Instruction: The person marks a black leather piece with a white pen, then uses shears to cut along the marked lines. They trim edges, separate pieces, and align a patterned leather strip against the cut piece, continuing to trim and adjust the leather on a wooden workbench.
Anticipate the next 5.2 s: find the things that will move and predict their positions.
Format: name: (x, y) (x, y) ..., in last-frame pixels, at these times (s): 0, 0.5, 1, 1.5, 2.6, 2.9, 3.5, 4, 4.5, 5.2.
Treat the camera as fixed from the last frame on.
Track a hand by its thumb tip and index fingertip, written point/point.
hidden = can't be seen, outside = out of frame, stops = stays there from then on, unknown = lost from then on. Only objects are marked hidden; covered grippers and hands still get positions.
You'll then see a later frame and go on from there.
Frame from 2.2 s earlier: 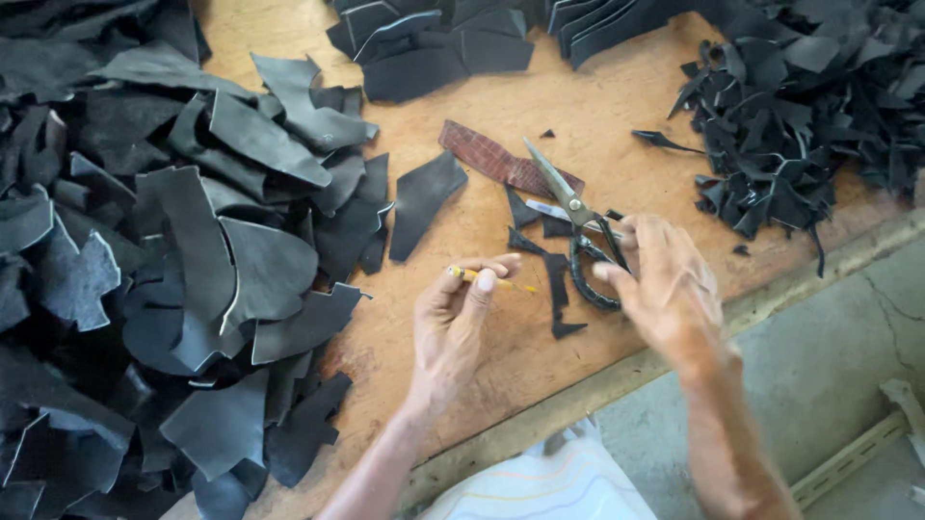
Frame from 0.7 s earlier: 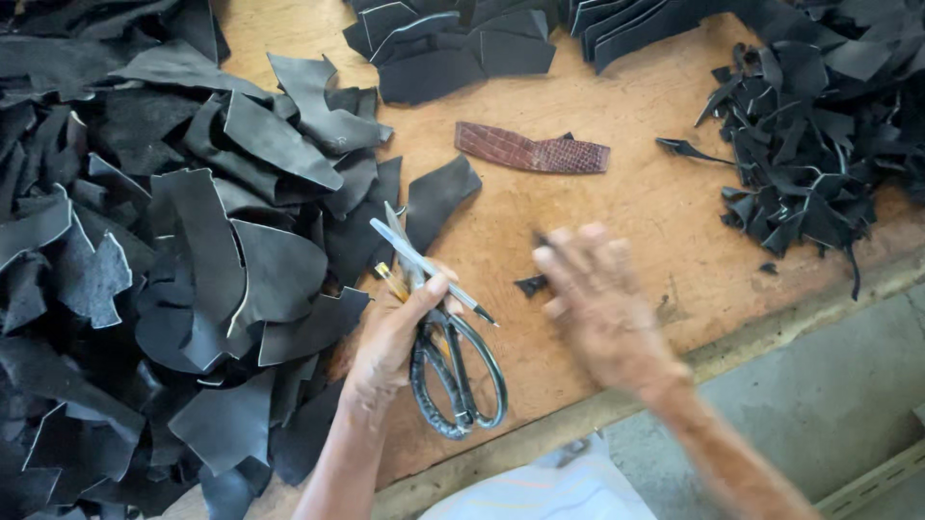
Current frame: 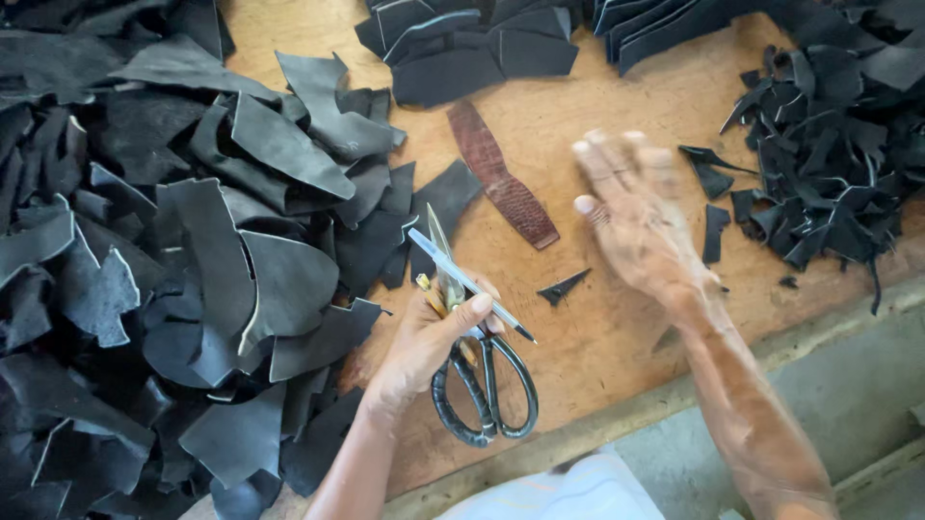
black-handled metal shears: (465, 335) (482, 329) (491, 317) (468, 285) (417, 336) stops
white pen: (470, 285) (483, 288) (475, 241) (445, 227) (351, 282) (351, 282) hidden hidden hidden hidden
yellow pen: (432, 295) (449, 303) (455, 264) (413, 264) (385, 303) stops
deeply notched black leather piece: (98, 289) (98, 289) (98, 289) (98, 289) (19, 359) (170, 315) (160, 308) (306, 285) (338, 257) (400, 307)
wide curved black leather piece: hidden hidden hidden hidden (91, 214) (251, 200) (195, 216) (218, 250) stops
small black leather offcuts: (711, 202) (708, 163) (706, 189) stops
left hand: (486, 303)/(493, 298) (511, 307)/(508, 294) (482, 264)/(460, 243) (339, 321)/(313, 296) outside (102, 280)/(94, 274) (93, 290)/(17, 305) (173, 259)/(131, 266) (181, 340)/(149, 334) (399, 328)/(357, 287)
right hand: (586, 199)/(588, 147) (689, 172)/(726, 122) (491, 307)/(493, 243) (454, 283)/(453, 227) (146, 153)/(140, 150) (284, 155)/(269, 134) (236, 287)/(205, 241) (397, 327)/(344, 263) (377, 270)/(367, 217) (449, 279)/(428, 235)

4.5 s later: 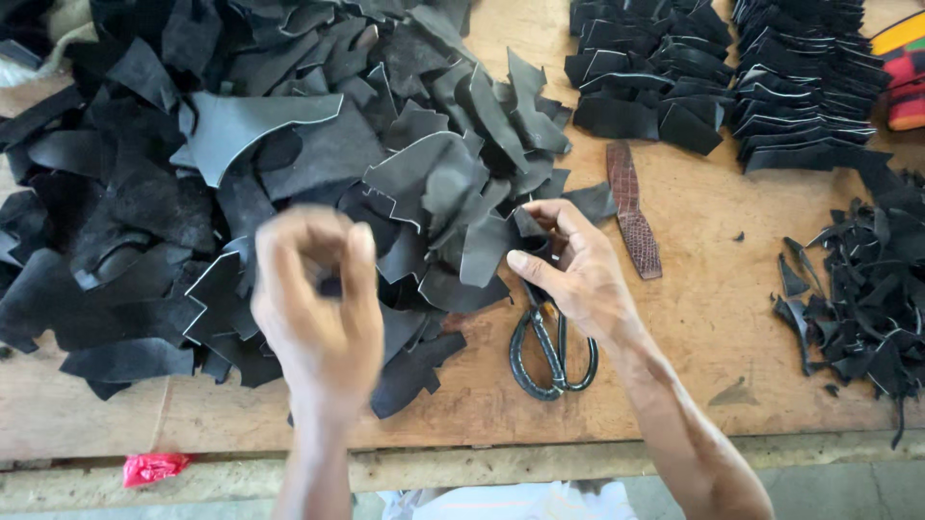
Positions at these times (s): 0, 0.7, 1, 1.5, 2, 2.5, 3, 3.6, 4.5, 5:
black-handled metal shears: (549, 325) (549, 325) (549, 325) (535, 274) (488, 296) (503, 294) stops
white pen: hidden hidden hidden (534, 259) (527, 263) (532, 264) (530, 269) (529, 290) stops
deeply notched black leather piece: (484, 231) (525, 290) (563, 303) (598, 313) (592, 331) (584, 330) (600, 316) (628, 327) (589, 329) (607, 339)
left hand: (380, 236)/(360, 221) (511, 309)/(495, 260) (533, 318)/(541, 254) (578, 362)/(570, 275) (540, 374)/(550, 291) (544, 343)/(537, 295) (546, 347)/(541, 306) (607, 340)/(615, 273) (564, 373)/(593, 351) (604, 386)/(614, 345)
right hand: (508, 255)/(514, 210) (564, 285)/(560, 243) (597, 298)/(584, 288) (619, 364)/(611, 297) (623, 377)/(611, 309) (626, 383)/(605, 327) (652, 360)/(643, 340) (645, 357)/(668, 334) (595, 388)/(610, 333) (648, 383)/(651, 334)

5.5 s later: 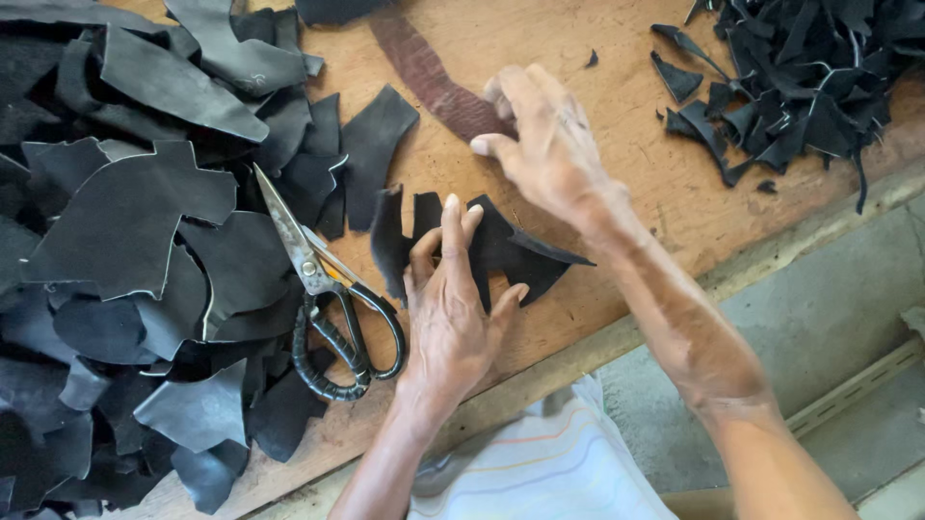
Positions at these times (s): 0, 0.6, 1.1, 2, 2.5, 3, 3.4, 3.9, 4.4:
brown patterned leather strip: (441, 90) (528, 169) (629, 165) (593, 258) (588, 246) (563, 251) (568, 250) (562, 249) (568, 243)
deeply notched black leather piece: (484, 248) (492, 249) (503, 229) (485, 218) (482, 229) (462, 227) (451, 230) (468, 226) (473, 209)
left hand: (518, 295)/(447, 200) (519, 300)/(496, 231) (538, 279)/(566, 229) (492, 323)/(537, 235) (503, 310)/(497, 186) (502, 307)/(468, 209) (488, 309)/(418, 207) (381, 254)/(332, 181) (457, 244)/(425, 179)
right hand: (482, 140)/(495, 104) (597, 175)/(585, 184) (696, 179)/(693, 172) (626, 233)/(626, 218) (629, 225)/(636, 216) (606, 241)/(615, 233) (607, 241)/(616, 235) (599, 249)/(613, 231) (605, 240)/(617, 227)

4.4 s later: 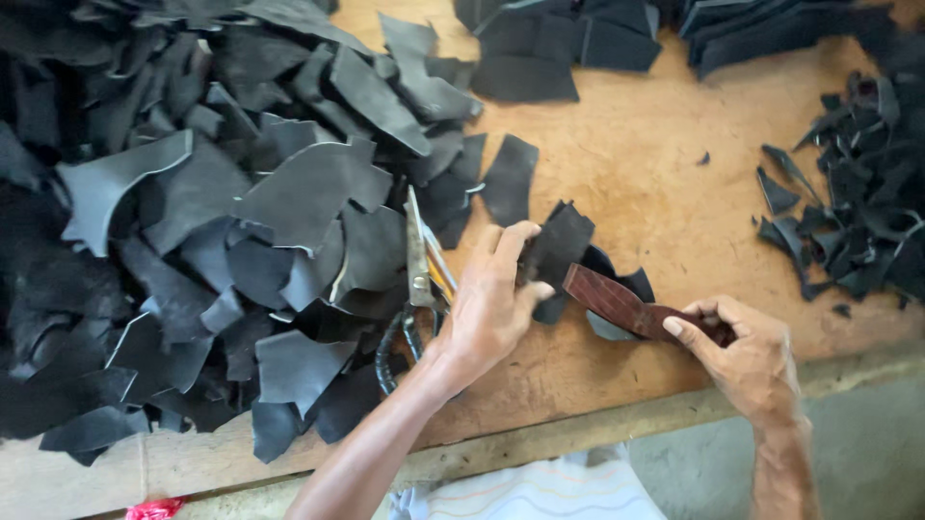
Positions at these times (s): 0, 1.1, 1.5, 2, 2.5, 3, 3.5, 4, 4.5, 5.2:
brown patterned leather strip: (640, 316) (580, 253) (593, 257) (630, 264) (639, 259) (609, 325) (589, 322) (583, 342) stops
deeply notched black leather piece: (571, 263) (364, 103) (187, 106) (187, 106) (187, 106) hidden hidden hidden hidden hidden
wide curved black leather piece: (311, 191) hidden hidden (289, 177) (300, 128) stops
small black leather piece with tab: hidden hidden hidden hidden (515, 278) (558, 301) stops
left hand: (546, 289)/(537, 226) (339, 195)/(319, 151) (361, 211)/(320, 152) (358, 239)/(324, 210) (503, 302)/(483, 279) (500, 305)/(494, 245) (491, 307)/(475, 239) (488, 312)/(475, 254) (488, 313)/(480, 260) (487, 313)/(479, 260)
right hand: (672, 323)/(686, 314) (616, 296)/(641, 258) (622, 297)/(653, 266) (667, 304)/(669, 279) (679, 294)/(676, 272) (659, 339)/(664, 326) (628, 333)/(636, 322) (623, 358)/(634, 345) (623, 361)/(632, 349) (615, 357)/(624, 348)

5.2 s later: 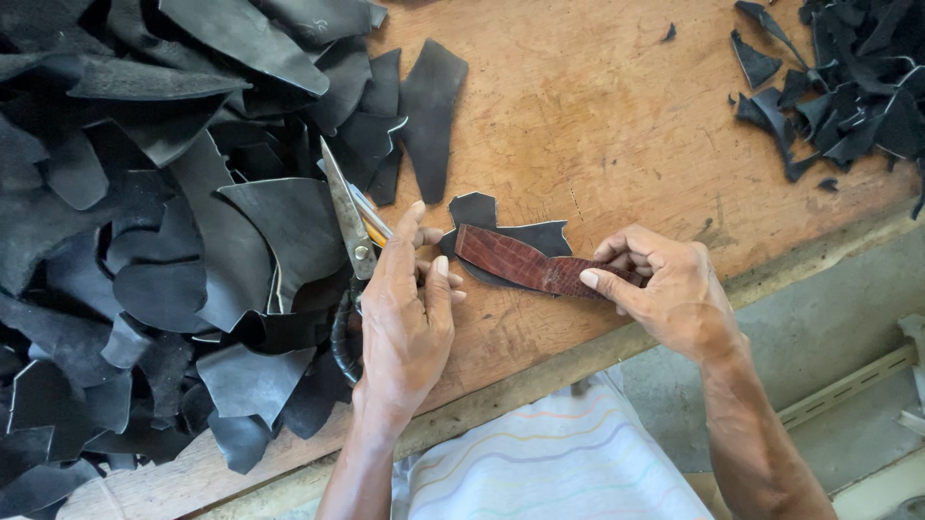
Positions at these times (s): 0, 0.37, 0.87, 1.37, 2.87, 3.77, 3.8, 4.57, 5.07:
black-handled metal shears: (361, 260) (361, 260) (361, 260) (361, 260) (374, 265) (596, 263) (619, 258) (624, 337) (612, 350)
brown patterned leather strip: (546, 270) (547, 270) (544, 271) (549, 266) (575, 197) stops
small black leather piece with tab: (503, 243) (503, 243) (503, 243) (503, 243) (503, 243) (524, 249) (521, 247) (490, 261) (481, 274)
left hand: (440, 261)/(418, 203) (443, 261)/(426, 207) (477, 280)/(469, 245) (466, 290)/(468, 240) (439, 305)/(356, 232) (550, 281)/(518, 191) (544, 280)/(515, 194) (532, 270)/(521, 272) (524, 290)/(517, 285)
right hand: (589, 275)/(598, 264) (588, 274)/(598, 261) (586, 276)/(600, 264) (612, 249)/(603, 243) (626, 217)/(639, 186) (590, 357)/(577, 305) (598, 356)/(589, 306) (623, 407)/(603, 342) (613, 412)/(589, 353)

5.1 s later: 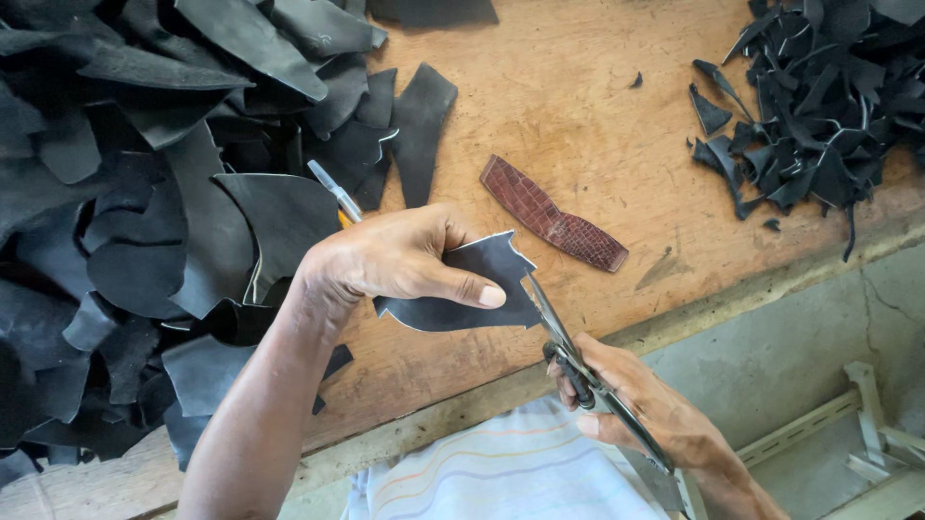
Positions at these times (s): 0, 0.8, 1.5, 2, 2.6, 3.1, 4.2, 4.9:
black-handled metal shears: (578, 368) (566, 347) (565, 352) (555, 351) (584, 100) (590, 116) stops
brown patterned leather strip: (554, 220) (554, 220) (554, 220) (554, 220) (554, 220) (557, 225) (532, 316) (528, 315)
small black leather piece with tab: (460, 286) (463, 280) (474, 291) (476, 306) stops
left hand: (499, 303)/(492, 300) (503, 280)/(494, 283) (517, 287)/(513, 288) (515, 299)/(507, 301) (518, 214)/(518, 181) (601, 340)/(617, 323) (424, 337)/(392, 296) (398, 332)/(377, 301)
right hand: (577, 428)/(556, 373) (566, 393)/(568, 386) (560, 389)/(569, 384) (548, 384)/(562, 389) (584, 154)/(611, 106) (598, 267)/(605, 225) (576, 313)/(577, 292) (575, 309)/(581, 285)

